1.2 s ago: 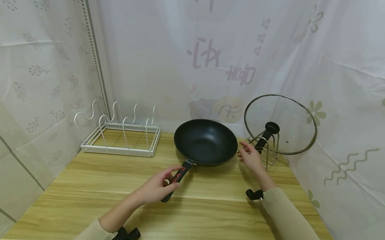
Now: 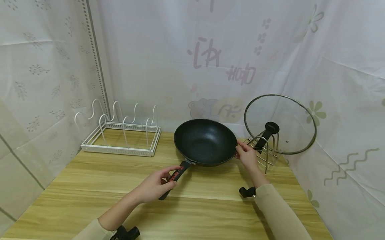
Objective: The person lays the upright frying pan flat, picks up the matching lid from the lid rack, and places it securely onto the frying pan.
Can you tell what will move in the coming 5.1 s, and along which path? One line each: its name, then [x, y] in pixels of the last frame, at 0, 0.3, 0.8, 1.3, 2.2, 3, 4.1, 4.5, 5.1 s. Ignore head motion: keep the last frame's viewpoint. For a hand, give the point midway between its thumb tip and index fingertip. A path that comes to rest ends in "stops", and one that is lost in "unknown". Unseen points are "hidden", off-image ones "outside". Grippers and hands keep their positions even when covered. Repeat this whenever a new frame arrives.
left hand: [174, 176] [171, 175] [165, 171] [158, 167] [152, 162] [149, 159] stops
right hand: [233, 144] [233, 145] [232, 147] [230, 149] [228, 153] [226, 155] [234, 152] [244, 143] [267, 134]

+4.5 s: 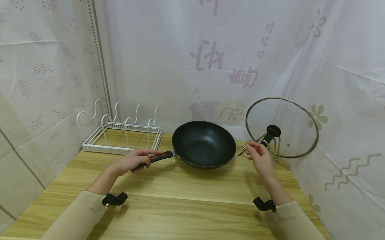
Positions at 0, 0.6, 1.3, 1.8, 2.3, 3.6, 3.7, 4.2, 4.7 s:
right hand: [245, 145] [268, 137] [270, 139] [263, 137] [259, 134] [260, 135] [260, 135] [261, 133] [263, 131]

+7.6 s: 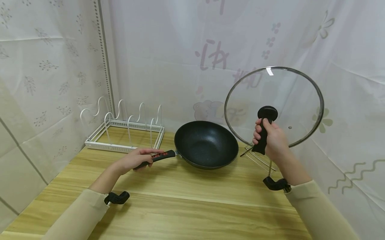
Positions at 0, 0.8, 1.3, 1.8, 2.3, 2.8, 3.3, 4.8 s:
glass lid with black handle: [274, 108] [254, 116] [243, 123] [234, 131] [222, 134] [215, 137] [212, 139] [206, 142]
right hand: [256, 120] [243, 123] [236, 127] [228, 130] [217, 128] [209, 128] [207, 128] [200, 131]

